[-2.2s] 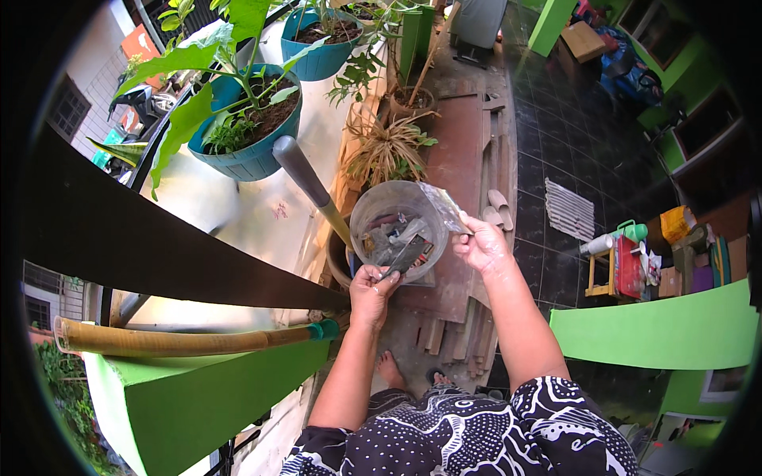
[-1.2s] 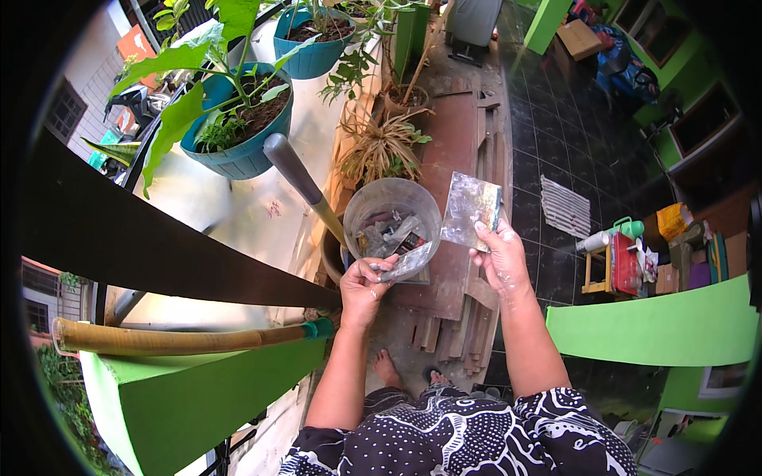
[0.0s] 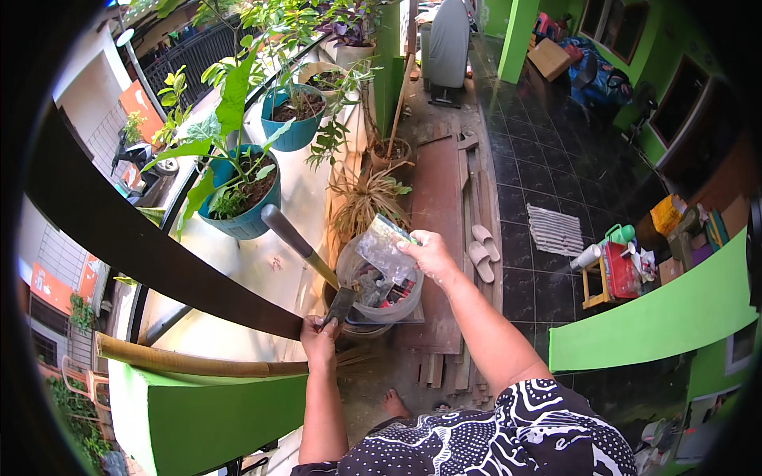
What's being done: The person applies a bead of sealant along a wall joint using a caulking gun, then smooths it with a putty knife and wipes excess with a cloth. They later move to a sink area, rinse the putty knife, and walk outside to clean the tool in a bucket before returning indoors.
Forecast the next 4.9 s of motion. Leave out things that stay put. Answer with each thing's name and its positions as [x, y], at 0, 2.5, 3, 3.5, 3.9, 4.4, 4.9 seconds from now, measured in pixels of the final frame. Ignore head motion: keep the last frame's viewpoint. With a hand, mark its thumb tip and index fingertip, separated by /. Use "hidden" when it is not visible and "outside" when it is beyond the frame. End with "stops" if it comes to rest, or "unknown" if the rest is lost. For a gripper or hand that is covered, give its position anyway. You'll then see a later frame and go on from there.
wide stained metal scraper blade: [386, 246] outside [332, 469] [366, 433] [415, 444] [498, 448] [554, 428]
stick broom with wooden handle and green collar: [256, 369] [254, 368] [459, 430] outside outside hidden outside
left hand: [339, 317]/[324, 317] outside outside/[323, 473] [358, 437]/[352, 431] [406, 450]/[402, 444] [489, 452]/[489, 449] [553, 427]/[553, 425]
right hand: [407, 248]/[410, 246] [261, 345]/[277, 354] [463, 417]/[459, 411] outside outside unknown

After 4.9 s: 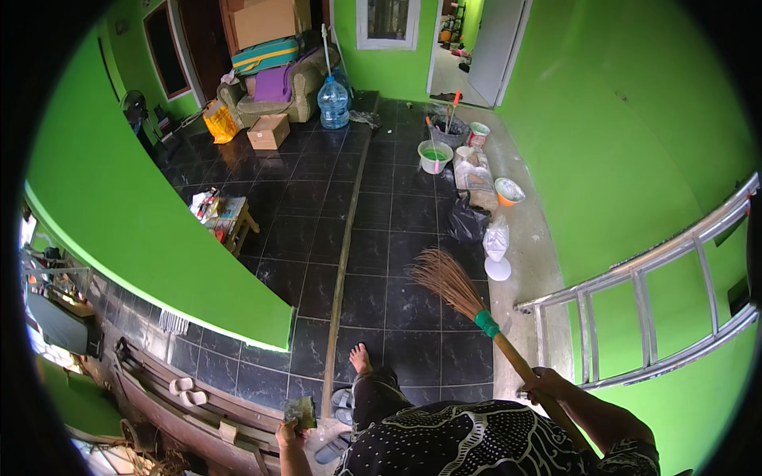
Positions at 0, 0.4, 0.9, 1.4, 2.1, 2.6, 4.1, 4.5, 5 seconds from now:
wide stained metal scraper blade: [299, 414] [310, 279] [336, 219] [302, 200] [329, 139] [330, 143] [362, 115] stops
stick broom with wooden handle and green collar: [498, 338] [442, 297] [448, 214] [432, 125] [433, 90] [427, 82] [396, 72] [382, 69] [386, 62]
left hand: [296, 417]/[295, 415] [302, 267]/[303, 262] [333, 196]/[335, 194] [305, 179]/[305, 180] [334, 120]/[331, 121] [333, 123]/[330, 126] [336, 98]/[333, 101] [348, 95]/[348, 99] [356, 80]/[355, 83]
right hand: [522, 388]/[525, 380] [479, 356]/[488, 359] [482, 261]/[485, 260] [455, 150]/[457, 152] [449, 101]/[452, 104] [438, 86]/[442, 90] [405, 72]/[407, 75] [392, 70]/[394, 74] [399, 59]/[400, 63]

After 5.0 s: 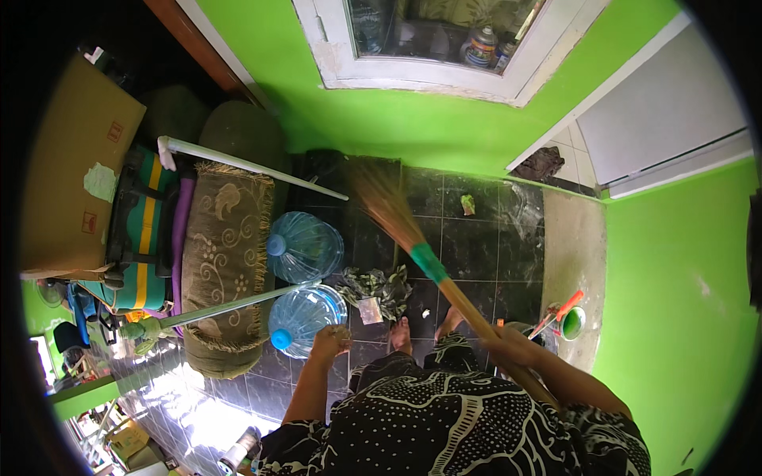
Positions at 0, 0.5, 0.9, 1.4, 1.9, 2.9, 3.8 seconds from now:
stick broom with wooden handle and green collar: [436, 273] [485, 257] [460, 239] [476, 269] [468, 267] [456, 264] [473, 255]
white pipe with elbow end: [256, 169] [256, 169] [256, 169] [256, 169] [256, 169] [326, 263] [329, 262]
left hand: [344, 331]/[343, 325] [343, 313]/[340, 310] [346, 300]/[342, 297] [303, 278]/[302, 280] [314, 265]/[316, 267] [330, 261]/[331, 267] [324, 259]/[325, 262]
right hand: [482, 339]/[483, 342] [535, 321]/[531, 321] [498, 291]/[497, 299] [522, 332]/[520, 326] [508, 334]/[509, 329] [509, 328]/[512, 317] [533, 314]/[534, 305]

